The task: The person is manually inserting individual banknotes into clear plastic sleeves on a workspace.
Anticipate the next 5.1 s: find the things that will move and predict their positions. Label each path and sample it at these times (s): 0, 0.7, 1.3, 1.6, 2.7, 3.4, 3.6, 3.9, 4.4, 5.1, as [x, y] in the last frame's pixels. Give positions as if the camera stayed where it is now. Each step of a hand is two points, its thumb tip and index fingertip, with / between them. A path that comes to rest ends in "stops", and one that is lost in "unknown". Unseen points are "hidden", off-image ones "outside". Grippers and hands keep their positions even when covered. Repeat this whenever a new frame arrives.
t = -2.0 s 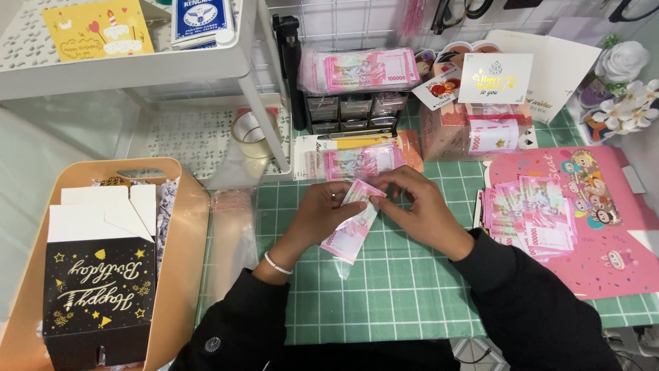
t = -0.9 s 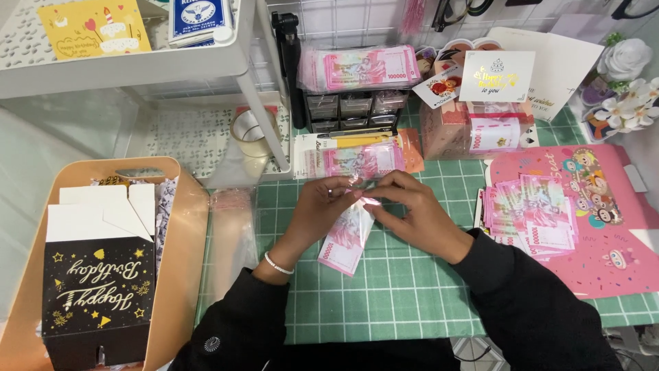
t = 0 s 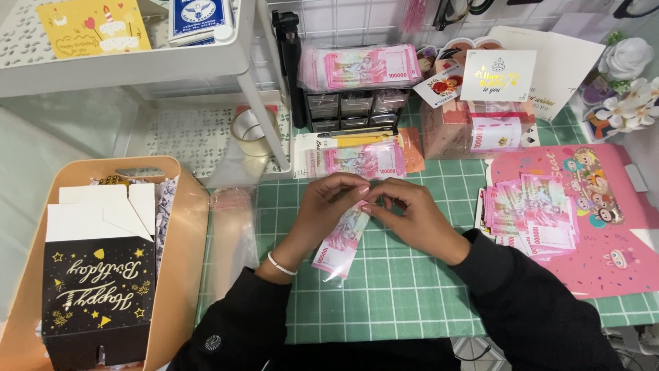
pink banknote in clear sleeve: [342, 239] [356, 224] [363, 227] [361, 230] [363, 232] [363, 180] [366, 170] [366, 164] [367, 157] [363, 161]
left hand: [368, 189]/[369, 181] [368, 202]/[369, 196] [368, 206]/[369, 195] [369, 205]/[369, 192] [370, 206]/[371, 192] [334, 169]/[331, 165] [330, 169]/[317, 152] [327, 168]/[325, 159] [325, 173]/[329, 166] [326, 176]/[325, 157]
right hand: [364, 209]/[363, 203] [382, 198]/[378, 190] [383, 194]/[377, 189] [380, 196]/[374, 181] [381, 192]/[375, 188] [391, 194]/[394, 165] [406, 171]/[414, 165] [408, 165]/[404, 154] [394, 171]/[393, 160] [386, 180]/[388, 161]

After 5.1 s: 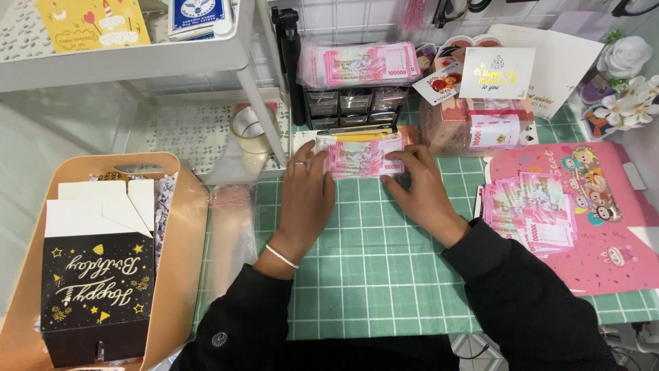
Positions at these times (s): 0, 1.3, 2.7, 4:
pink banknote: [545, 208] [545, 208] [549, 201] [560, 191]
clear plastic sleeve: [231, 239] [231, 239] [234, 233] [218, 247]
left hand: [327, 173]/[326, 154] [335, 180]/[325, 165] [239, 252]/[221, 237] [202, 266]/[199, 257]
right hand: [386, 177]/[388, 158] [387, 176]/[386, 158] [543, 206]/[569, 193] [582, 195]/[584, 194]

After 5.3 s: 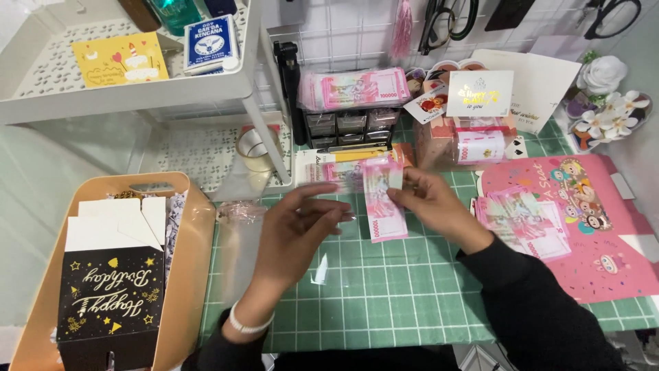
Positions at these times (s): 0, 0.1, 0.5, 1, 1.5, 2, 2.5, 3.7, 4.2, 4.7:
pink banknote: [384, 200] [385, 206] [389, 207] [386, 204] [387, 204] [378, 212] [381, 221] [389, 195] [398, 176] [397, 176]
clear plastic sleeve: [332, 239] [341, 236] [335, 219] [331, 221] [332, 222] [354, 216] [352, 222] [338, 234] stops
left hand: [340, 214]/[338, 187] [355, 201]/[355, 196] [348, 192]/[347, 186] [341, 188]/[347, 188] [349, 194]/[346, 190] [346, 199]/[355, 205] [355, 205]/[380, 200] [346, 198]/[348, 189] [352, 205]/[352, 189] [351, 205]/[356, 195]
right hand: [386, 196]/[382, 185] [391, 203]/[388, 189] [397, 204]/[391, 196] [395, 202]/[392, 196] [395, 201]/[393, 199] [382, 208]/[380, 210] [383, 209]/[380, 208] [401, 193]/[405, 176] [414, 173]/[428, 163] [403, 179]/[416, 158]

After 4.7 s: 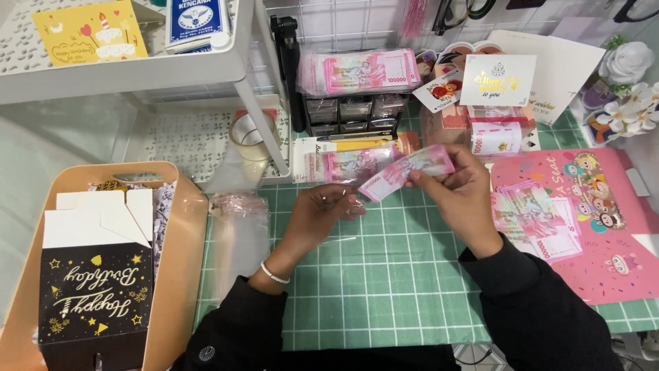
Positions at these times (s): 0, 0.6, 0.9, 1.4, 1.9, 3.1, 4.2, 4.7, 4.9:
pink banknote: [406, 171] [395, 176] [395, 176] [386, 187] [389, 190] [376, 209] [370, 216] [361, 226] [357, 233]
clear plastic sleeve: [343, 229] [343, 230] [347, 231] [348, 242] [349, 251] [346, 263] [349, 261] [349, 254] [350, 251]
left hand: [353, 199]/[358, 189] [359, 201]/[358, 192] [362, 207]/[361, 195] [364, 210]/[365, 203] [364, 209]/[363, 205] [364, 223]/[360, 196] [365, 228]/[358, 193] [360, 221]/[356, 187] [360, 218]/[358, 186]
right hand: [411, 173]/[426, 151] [405, 177]/[416, 167] [411, 173]/[421, 162] [397, 185]/[398, 167] [405, 183]/[404, 165] [386, 199]/[377, 186] [384, 207]/[376, 187] [382, 207]/[374, 190] [382, 205]/[373, 200]

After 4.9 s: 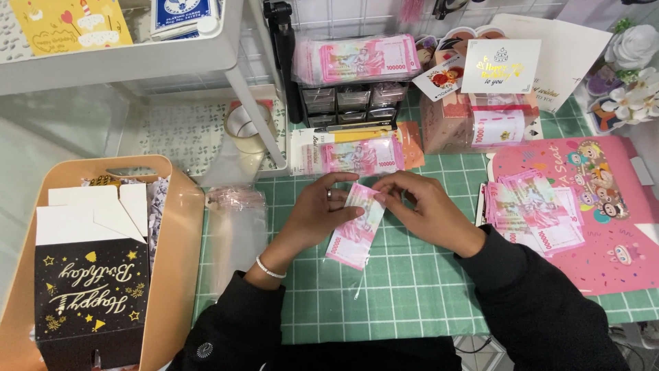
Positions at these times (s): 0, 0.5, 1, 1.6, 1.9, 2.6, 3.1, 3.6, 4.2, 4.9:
pink banknote: [356, 227] [349, 237] [339, 237] [345, 236] [356, 228] [354, 223] [359, 170] [359, 153] stops
clear plastic sleeve: [349, 244] [348, 240] [338, 239] [344, 238] [355, 229] [354, 223] [356, 170] [355, 153] stops
left hand: [359, 211]/[357, 178] [359, 208]/[353, 178] [362, 197]/[353, 166] [368, 201]/[356, 169] [364, 205]/[359, 183] [364, 201]/[359, 180] [338, 172]/[326, 161] [315, 164]/[298, 150] [322, 172]/[313, 151] [331, 179]/[324, 166]
right hand: [382, 198]/[372, 193] [374, 212]/[368, 201] [366, 215]/[364, 205] [371, 204]/[369, 201] [378, 196]/[372, 190] [375, 197]/[375, 180] [386, 194]/[396, 160] [394, 170]/[395, 156] [384, 177]/[384, 162] [385, 177]/[385, 162]

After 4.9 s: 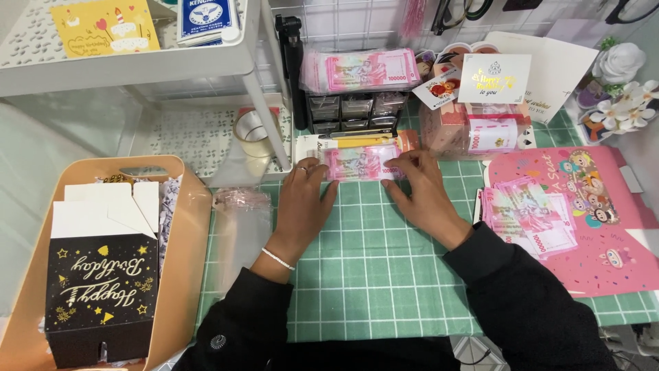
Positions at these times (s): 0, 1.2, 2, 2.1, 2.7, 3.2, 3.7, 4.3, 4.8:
pink banknote: [364, 162] [361, 163] [352, 164] [351, 164] [353, 164] [353, 163] [360, 154] [317, 183] [326, 177]
clear plastic sleeve: [359, 162] [357, 163] [349, 164] [348, 164] [349, 163] [350, 162] [355, 150] [317, 181] [326, 175]
stack of sleeved pink banknotes: [362, 163] [362, 163] [353, 165] [352, 164] [351, 164] [352, 164] [356, 154] [313, 184] [323, 178]
left hand: [334, 183]/[328, 170] [331, 184]/[332, 172] [330, 184]/[318, 152] [331, 184]/[317, 152] [326, 179]/[323, 155] [315, 177]/[317, 158] [331, 180]/[307, 185] [332, 174]/[351, 170] [365, 202]/[351, 162]
right hand: [387, 181]/[386, 167] [390, 180]/[389, 169] [363, 189]/[354, 147] [361, 187]/[354, 146] [363, 188]/[363, 151] [361, 191]/[362, 151] [365, 177]/[363, 148] [324, 229]/[320, 161] [322, 220]/[322, 171]

